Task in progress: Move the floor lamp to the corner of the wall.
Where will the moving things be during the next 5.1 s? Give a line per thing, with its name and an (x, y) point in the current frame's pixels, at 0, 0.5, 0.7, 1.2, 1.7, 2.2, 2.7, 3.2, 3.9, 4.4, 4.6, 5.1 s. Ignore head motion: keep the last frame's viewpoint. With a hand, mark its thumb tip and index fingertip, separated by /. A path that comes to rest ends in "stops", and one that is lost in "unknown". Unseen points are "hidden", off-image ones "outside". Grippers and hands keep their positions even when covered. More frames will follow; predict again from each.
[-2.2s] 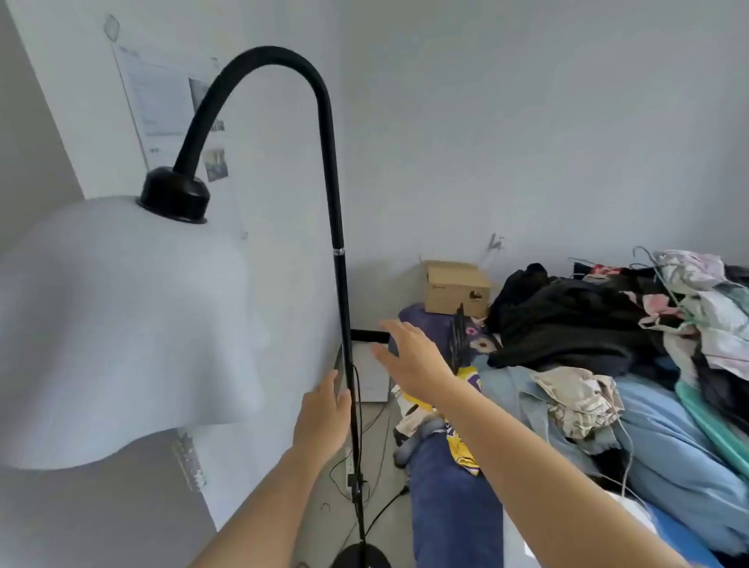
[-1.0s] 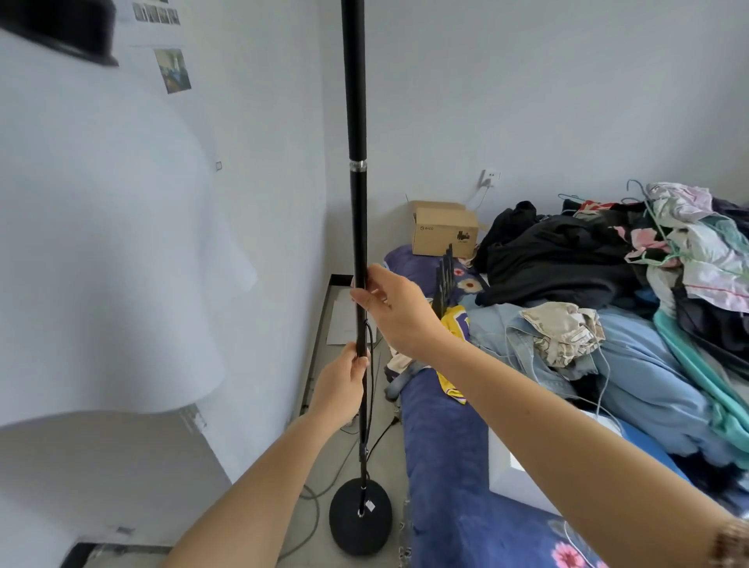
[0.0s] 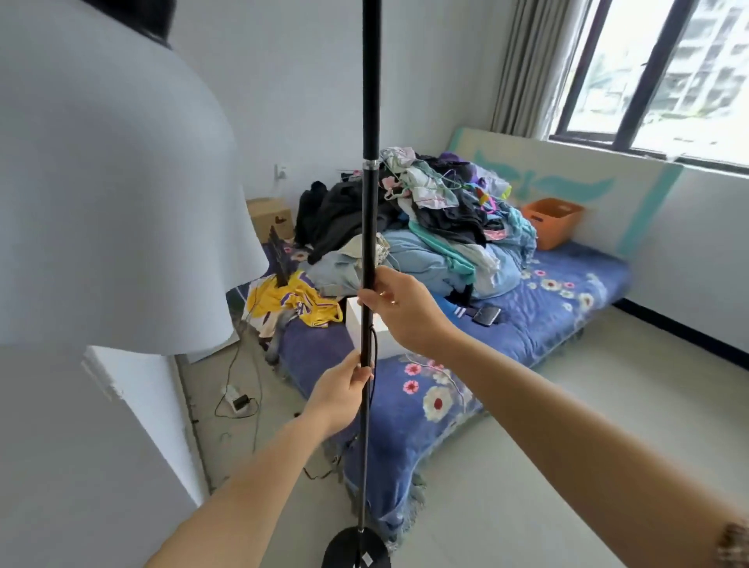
black floor lamp with white shade: (367, 293) (625, 323) (737, 322) outside outside outside outside outside outside outside outside outside
black power cord with switch and plug: (360, 431) (593, 509) (691, 507) outside outside outside outside outside outside outside outside outside
left hand: (366, 367)/(373, 366) (581, 405)/(587, 407) (682, 404)/(684, 405) outside outside outside outside outside outside outside outside outside
right hand: (360, 288)/(365, 294) (625, 321)/(641, 334) (746, 319)/outside outside outside outside outside outside outside outside outside outside

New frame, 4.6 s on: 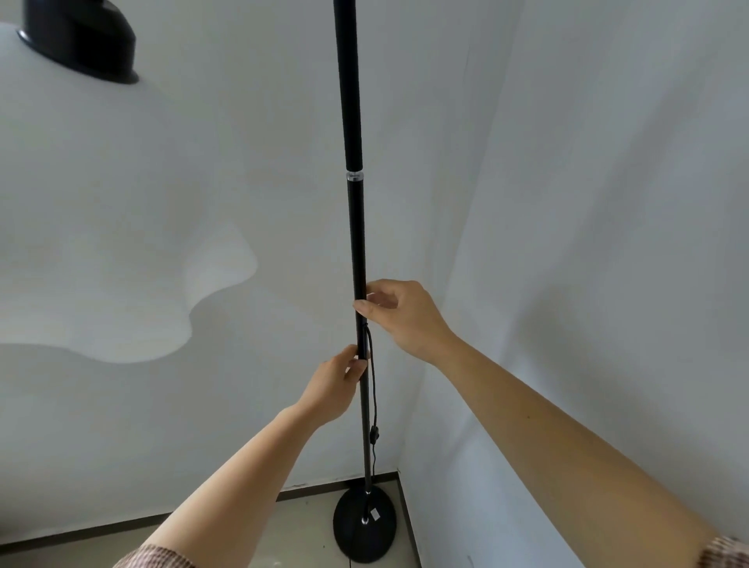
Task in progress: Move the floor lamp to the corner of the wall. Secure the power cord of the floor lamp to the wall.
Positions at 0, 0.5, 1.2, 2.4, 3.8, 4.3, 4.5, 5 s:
black floor lamp with white shade: (359, 295) (343, 301) (346, 534) stops
black power cord with switch and plug: (374, 434) (366, 444) (374, 437) (406, 487) (424, 508) (435, 530) (436, 532) (449, 533)
left hand: (361, 359)/(369, 362) (347, 364)/(354, 363) (330, 405)/(342, 381) (374, 433)/(378, 440) (435, 511)/(438, 520) (458, 543)/(456, 552) (462, 543)/(457, 552) (466, 545)/(465, 554)
right hand: (356, 300)/(351, 294) (342, 312)/(337, 300) (372, 395)/(368, 408) (427, 494)/(422, 536) outside outside outside outside

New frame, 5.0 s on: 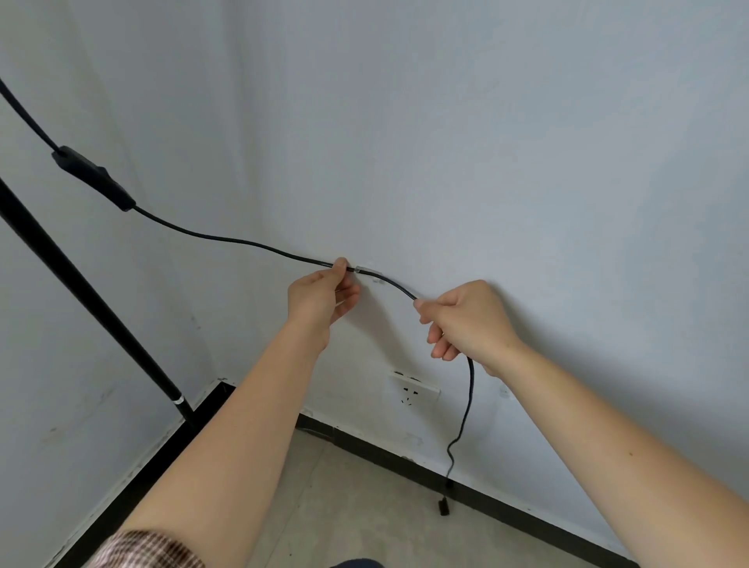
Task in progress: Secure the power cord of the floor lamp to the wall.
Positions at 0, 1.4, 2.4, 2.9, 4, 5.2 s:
black power cord with switch and plug: (318, 262) (377, 279) (417, 292) (426, 292) (455, 293) (451, 292)
left hand: (345, 260)/(351, 270) (361, 276)/(377, 295) (469, 303)/(476, 315) (472, 299)/(473, 316) (500, 397)/(503, 397) (472, 395)/(476, 400)
right hand: (419, 302)/(423, 324) (506, 342)/(505, 362) (518, 300)/(520, 324) (539, 350)/(536, 379) (507, 409)/(500, 425) (494, 421)/(488, 427)

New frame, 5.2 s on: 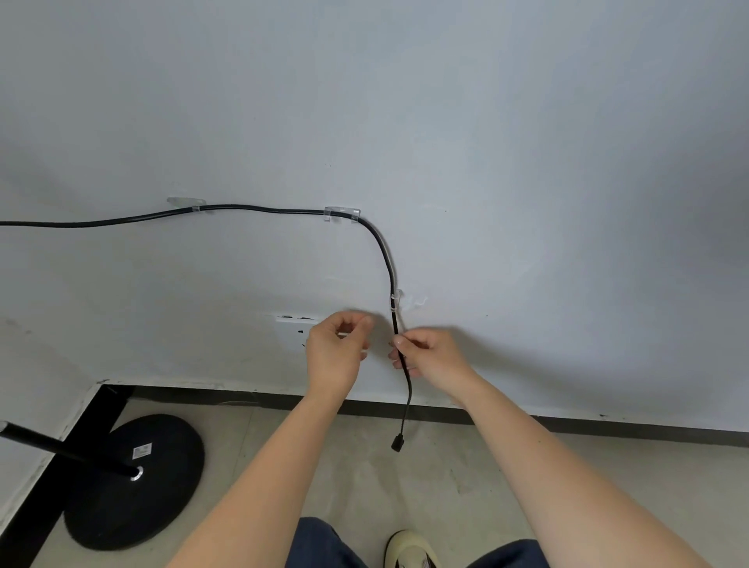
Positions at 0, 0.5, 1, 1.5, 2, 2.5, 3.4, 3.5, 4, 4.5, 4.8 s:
black power cord with switch and plug: (322, 212) (329, 204) (332, 199) (384, 184) (414, 297) (416, 298) (417, 298) (416, 299) (418, 299) stops
left hand: (366, 317)/(370, 322) (372, 410)/(375, 423) (367, 421)/(359, 420) (347, 389)/(341, 384) (321, 379)/(321, 377) (323, 380)/(324, 380) (327, 383)/(325, 383) (325, 383)/(325, 382) (321, 372)/(327, 378) stops
right hand: (394, 337)/(388, 345) (389, 343)/(380, 348) (379, 358)/(379, 360) (358, 386)/(361, 387) (363, 371)/(361, 376) (351, 371)/(348, 379) (347, 374)/(344, 379) (348, 376)/(345, 381) (358, 379)/(354, 386) stops

